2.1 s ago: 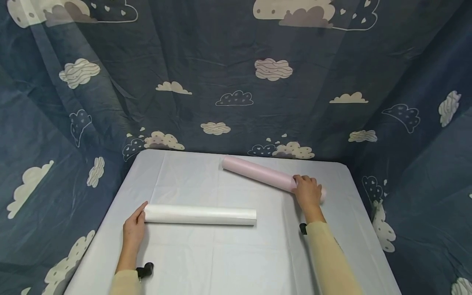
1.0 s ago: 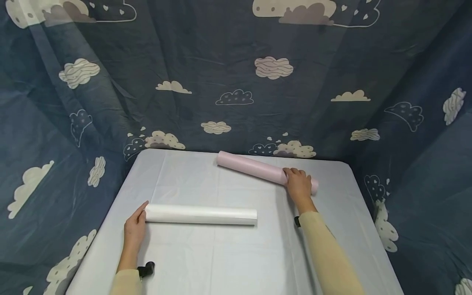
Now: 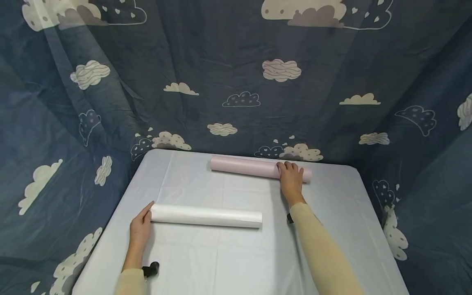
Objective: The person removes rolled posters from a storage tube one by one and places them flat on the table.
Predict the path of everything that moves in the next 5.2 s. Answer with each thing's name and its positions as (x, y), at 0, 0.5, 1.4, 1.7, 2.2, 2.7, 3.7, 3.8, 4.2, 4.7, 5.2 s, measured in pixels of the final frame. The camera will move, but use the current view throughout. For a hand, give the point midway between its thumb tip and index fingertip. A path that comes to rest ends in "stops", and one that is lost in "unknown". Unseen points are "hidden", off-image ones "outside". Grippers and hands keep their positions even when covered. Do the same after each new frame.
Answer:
racing poster with white back: (206, 216) (206, 216) (228, 215) (237, 214) (249, 214) (259, 215) (258, 215) (258, 214) (255, 215) (255, 219) (252, 222)
left hand: (158, 206) (160, 207) (179, 204) (188, 203) (201, 201) (210, 204) (253, 209) (254, 209) (251, 210) (250, 216) (249, 220)
right hand: (286, 168) (289, 170) (290, 179) (281, 190) (272, 205) (273, 210) (274, 211) (274, 212) (273, 211) (283, 212) (276, 212)

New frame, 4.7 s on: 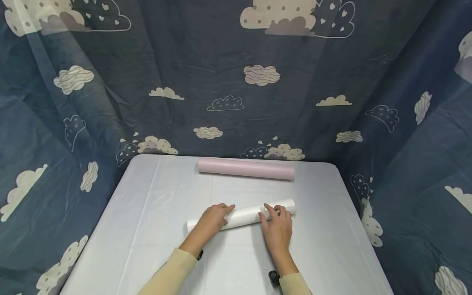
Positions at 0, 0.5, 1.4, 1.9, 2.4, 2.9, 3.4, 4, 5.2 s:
racing poster with white back: (242, 216) (240, 220) (232, 234) (234, 232) (234, 231) (236, 231) (236, 227) (238, 229) (244, 229)
left hand: (238, 213) (237, 217) (243, 236) (246, 236) (246, 234) (250, 235) (251, 238) (252, 241) (249, 235)
right hand: (268, 208) (262, 208) (244, 209) (245, 207) (248, 211) (251, 219) (255, 217) (260, 216) (269, 217)

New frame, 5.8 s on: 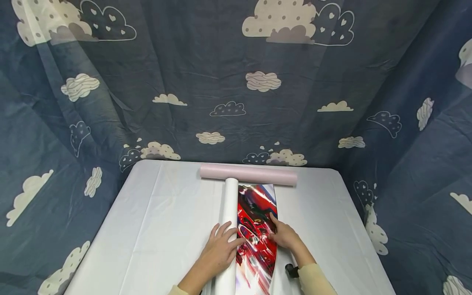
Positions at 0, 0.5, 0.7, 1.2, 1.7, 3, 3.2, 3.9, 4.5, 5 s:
left hand: (249, 242) (248, 243) (245, 244) (241, 244) (241, 240) (229, 235) (227, 235) (231, 239) (226, 235) (225, 238)
right hand: (275, 222) (277, 223) (278, 224) (280, 224) (282, 223) (291, 224) (292, 224) (296, 225) (298, 225) (300, 226)

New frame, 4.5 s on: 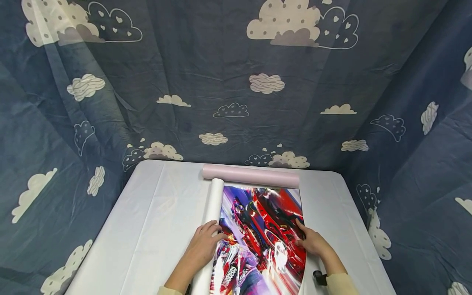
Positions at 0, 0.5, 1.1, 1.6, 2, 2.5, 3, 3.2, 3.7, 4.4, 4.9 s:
racing poster with white back: (251, 239) (251, 239) (250, 238) (249, 238) (248, 238) (247, 237) (245, 238) (245, 239) (244, 238) (247, 231) (243, 232)
left hand: (228, 237) (227, 240) (215, 236) (212, 234) (210, 238) (201, 234) (191, 227) (184, 224) (183, 221) (173, 213) (165, 208)
right hand: (301, 228) (303, 229) (305, 229) (307, 230) (309, 231) (312, 231) (317, 232) (319, 233) (322, 231) (332, 228) (336, 229)

